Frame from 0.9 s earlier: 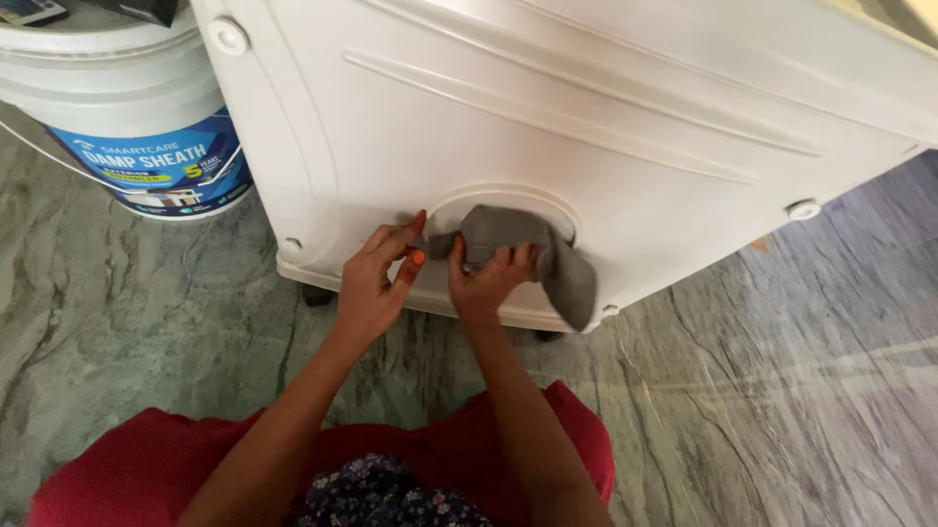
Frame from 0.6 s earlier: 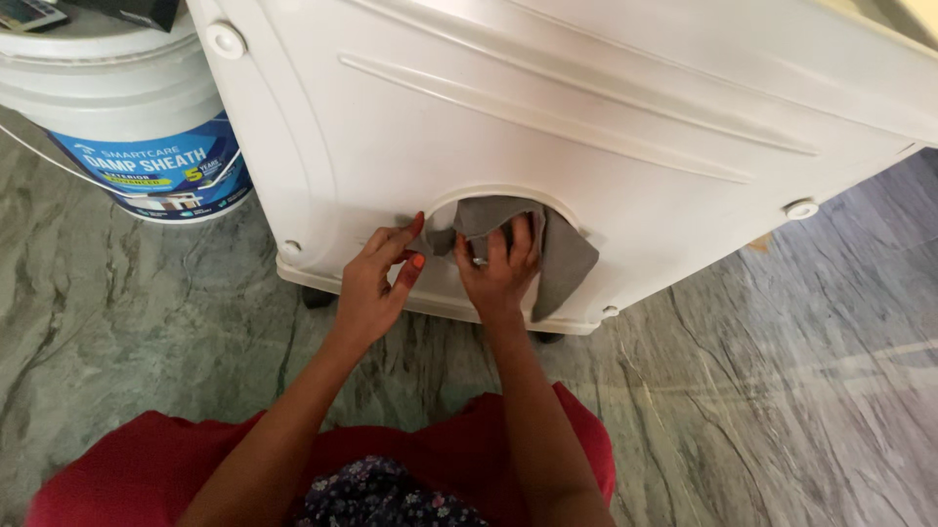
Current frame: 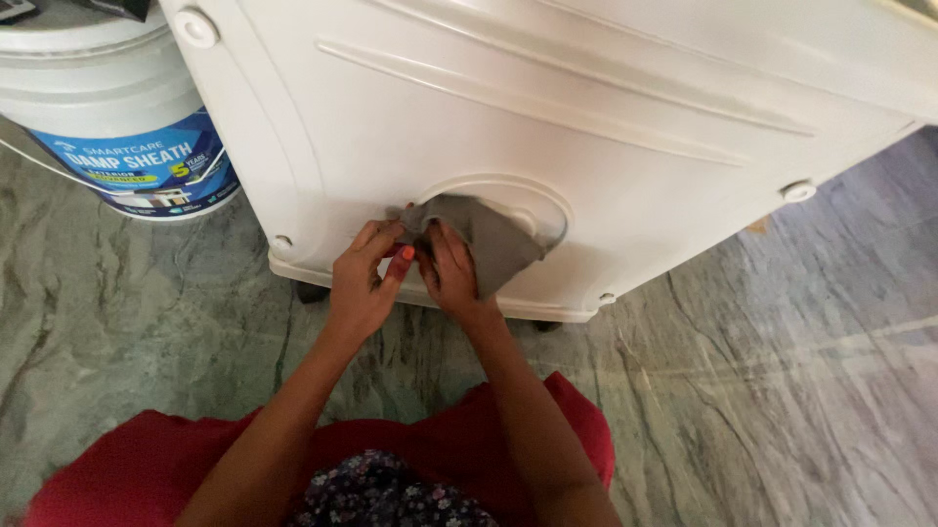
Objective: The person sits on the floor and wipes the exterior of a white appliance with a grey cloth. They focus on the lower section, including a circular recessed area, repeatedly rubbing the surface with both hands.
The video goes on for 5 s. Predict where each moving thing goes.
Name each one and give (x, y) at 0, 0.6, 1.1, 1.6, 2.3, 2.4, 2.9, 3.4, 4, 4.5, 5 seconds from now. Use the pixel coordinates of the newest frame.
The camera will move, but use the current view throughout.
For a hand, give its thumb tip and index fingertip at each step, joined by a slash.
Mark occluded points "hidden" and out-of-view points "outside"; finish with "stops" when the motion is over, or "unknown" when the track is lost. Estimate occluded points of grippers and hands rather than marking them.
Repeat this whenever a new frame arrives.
grey cloth: (476, 239) (571, 248) (450, 203) (567, 242) (501, 234) (497, 249) (486, 259) (492, 260) (504, 230) (519, 239) (514, 260)
right hand: (426, 256)/(436, 230) (557, 236)/(573, 237) (417, 239)/(401, 203) (559, 232)/(570, 244) (451, 245)/(462, 227) (438, 252)/(452, 233) (429, 257)/(455, 235) (454, 261)/(459, 250) (448, 229)/(470, 199) (470, 232)/(501, 201) (466, 264)/(471, 240)

